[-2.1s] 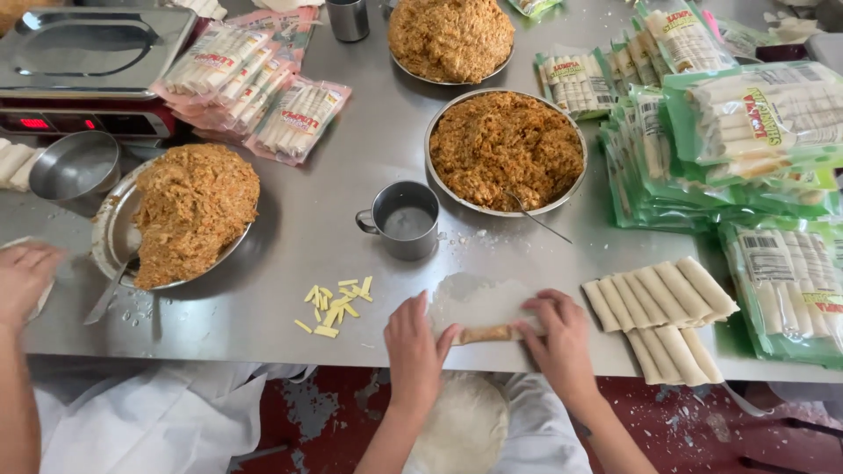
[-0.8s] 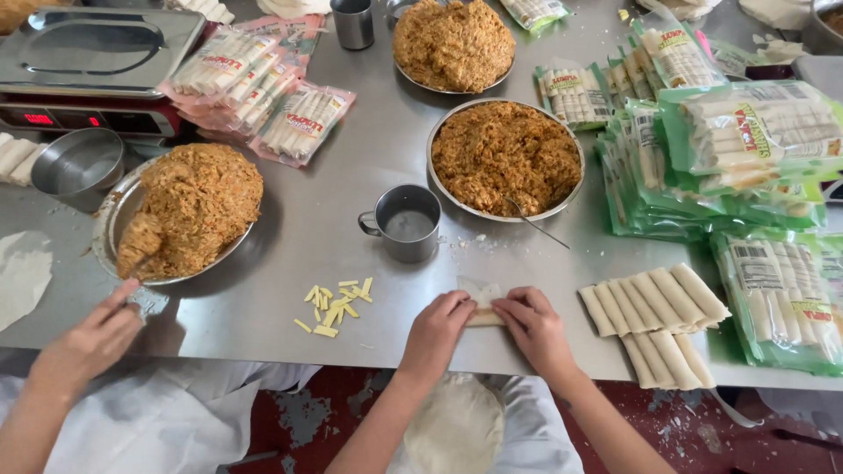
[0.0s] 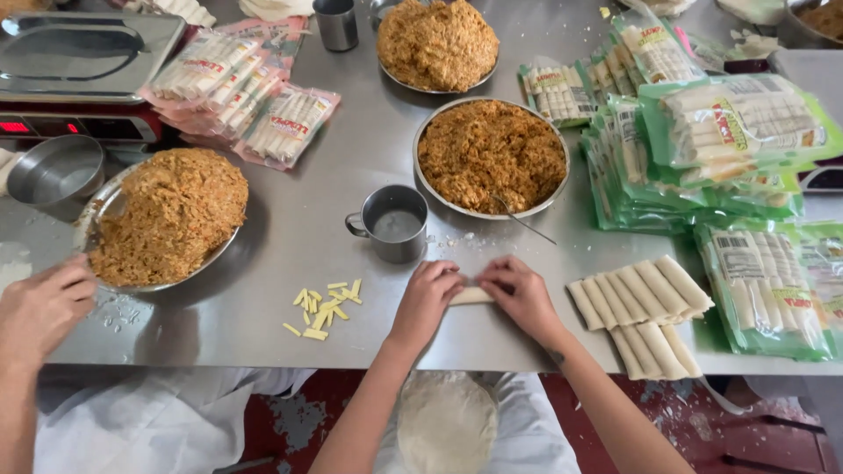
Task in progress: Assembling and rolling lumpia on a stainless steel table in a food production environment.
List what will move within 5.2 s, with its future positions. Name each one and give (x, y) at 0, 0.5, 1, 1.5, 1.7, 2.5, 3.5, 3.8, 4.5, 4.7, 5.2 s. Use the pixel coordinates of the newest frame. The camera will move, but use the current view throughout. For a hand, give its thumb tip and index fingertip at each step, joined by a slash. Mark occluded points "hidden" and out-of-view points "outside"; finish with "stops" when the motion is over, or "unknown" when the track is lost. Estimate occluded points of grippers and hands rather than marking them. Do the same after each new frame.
lumpia wrapper with filling: (472, 295) (469, 279) (472, 299) (491, 345) (570, 379) hidden hidden hidden hidden hidden hidden
left hand: (463, 285)/(465, 281) (457, 275)/(460, 269) (469, 303)/(468, 293) (473, 345)/(477, 333) (467, 368)/(469, 358) (477, 453)/(469, 429) (449, 407)/(454, 398) (444, 394)/(448, 401) (285, 393)/(285, 394) (409, 404)/(429, 421) (460, 429)/(457, 419)
right hand: (482, 285)/(478, 278) (484, 276)/(478, 270) (478, 301)/(472, 290) (492, 354)/(483, 300) (571, 392)/(569, 359) (525, 423)/(517, 409) (483, 426)/(479, 407) (473, 404)/(479, 398) (475, 412)/(487, 389) (463, 405)/(460, 392) (463, 426)/(464, 423)

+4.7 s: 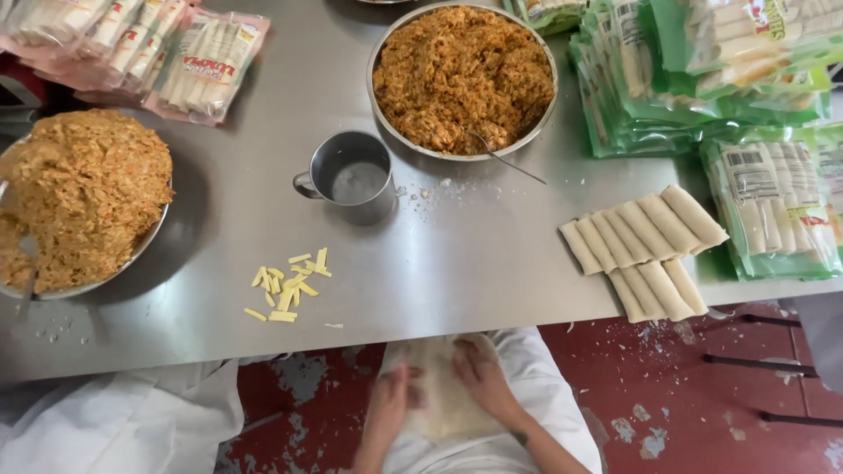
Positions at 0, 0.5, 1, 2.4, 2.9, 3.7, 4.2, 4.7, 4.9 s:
lumpia wrapper with filling: hidden (458, 386) (452, 386) (450, 381) (450, 380) (417, 374) (456, 406) (453, 279) (449, 277)
left hand: (404, 364)/(427, 375) (459, 378)/(455, 369) (437, 379)/(440, 371) (440, 367)/(442, 351) (436, 355)/(435, 344) (343, 354)/(339, 354) (447, 424)/(449, 382) (465, 289)/(453, 246) (477, 315)/(417, 257)
right hand: (459, 355)/(456, 342) (462, 375)/(462, 371) (464, 384)/(462, 380) (447, 369)/(453, 353) (454, 358)/(460, 346) (485, 354)/(488, 374) (457, 386)/(458, 375) (469, 279)/(460, 243) (466, 242)/(468, 232)

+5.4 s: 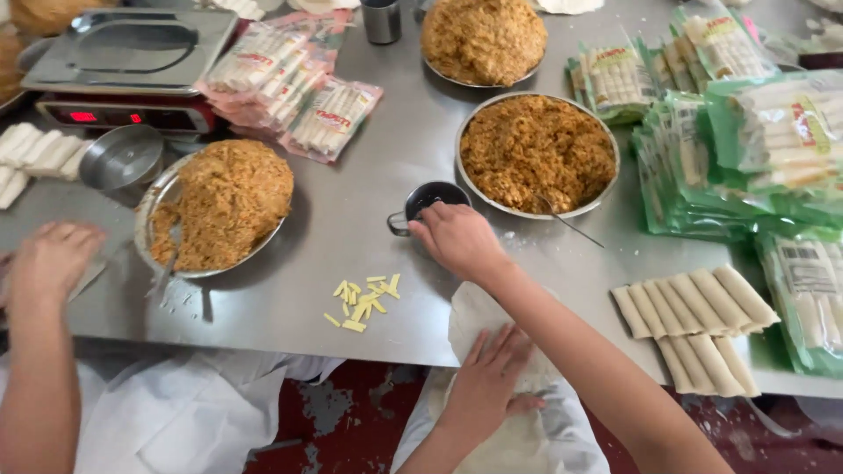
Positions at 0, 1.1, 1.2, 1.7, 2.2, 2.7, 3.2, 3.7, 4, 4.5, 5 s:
lumpia wrapper with filling: (498, 336) (512, 332) (514, 329) (516, 330) (516, 330) (509, 333) (510, 334) (517, 331) (519, 327) (521, 328) (505, 334)
metal fork: (569, 225) (575, 198) (546, 183) (552, 204) (560, 218) (542, 348) (572, 233) (564, 226) stops
left hand: (546, 404)/(531, 339) (511, 344)/(500, 316) (518, 344)/(502, 314) (518, 345)/(504, 314) (514, 351)/(502, 319) (495, 383)/(491, 325) (493, 390)/(489, 323) (490, 381)/(482, 333) (488, 380)/(480, 341) (489, 381)/(481, 336) (508, 391)/(495, 325)
right hand: (411, 225)/(427, 226) (600, 220)/(588, 213) (568, 193)/(548, 183) (564, 212)/(549, 205) (571, 227)/(562, 221) (550, 349)/(548, 347) (610, 254)/(574, 230) (409, 287)/(392, 279) (391, 290)/(389, 290) (398, 285)/(406, 285) (516, 368)/(505, 348)

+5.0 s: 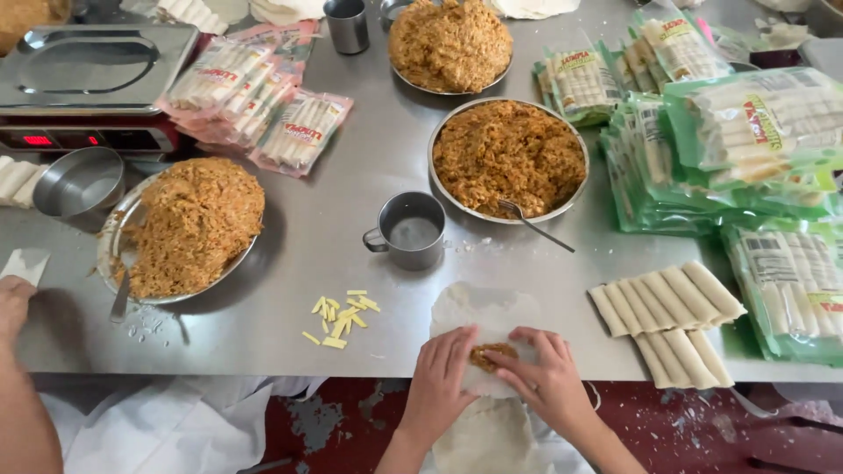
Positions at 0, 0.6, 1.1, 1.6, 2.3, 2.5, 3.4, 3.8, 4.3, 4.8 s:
lumpia wrapper with filling: (487, 340) (490, 339) (487, 332) (488, 333) (487, 324) (486, 323) (487, 332) (491, 325) (491, 326) (488, 315)
left hand: (493, 397)/(476, 332) (497, 361)/(491, 328) (467, 341)/(475, 325) (460, 348)/(421, 327) (491, 351)/(483, 319) (494, 349)/(483, 326) (491, 356)/(485, 314) (492, 359)/(480, 333) (491, 356)/(483, 330) (477, 323)/(481, 310)
right hand: (499, 373)/(488, 353) (494, 361)/(495, 302) (517, 338)/(507, 324) (527, 338)/(556, 328) (494, 347)/(490, 326) (492, 348)/(488, 324) (472, 305)/(460, 269) (501, 279)/(492, 245) (487, 287)/(468, 258) (502, 315)/(499, 305)

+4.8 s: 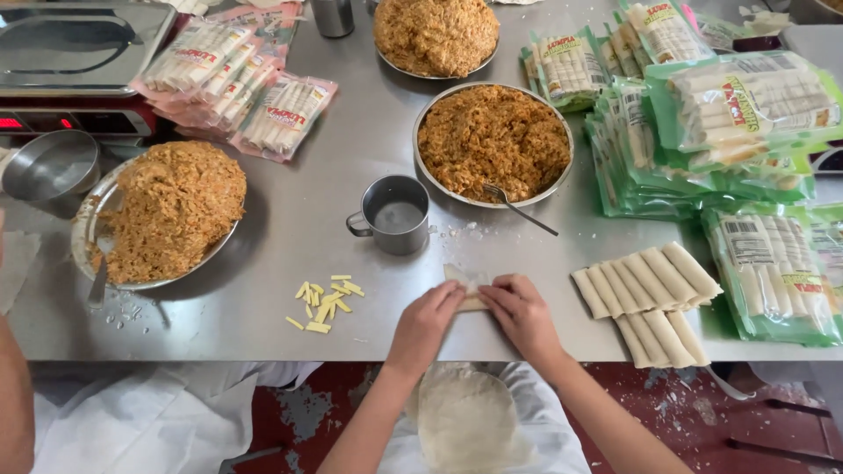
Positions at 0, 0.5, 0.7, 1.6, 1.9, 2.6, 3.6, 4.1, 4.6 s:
lumpia wrapper with filling: (472, 299) (470, 280) (468, 282) (482, 337) (483, 352) (685, 260) stops
thin round lumpia wrapper: hidden hidden hidden hidden hidden hidden (485, 401) (490, 385) (467, 359)
left hand: (461, 307)/(465, 294) (464, 274)/(466, 267) (463, 299)/(462, 273) (470, 344)/(471, 327) (467, 351)/(469, 341) (508, 442)/(512, 424) (448, 389)/(449, 376) unknown
right hand: (485, 298)/(483, 289) (476, 271)/(475, 260) (477, 289)/(468, 269) (488, 348)/(487, 320) (486, 372)/(475, 340) (681, 341)/(713, 313) (514, 394)/(519, 415) (510, 376)/(516, 400) (516, 340)/(511, 345)

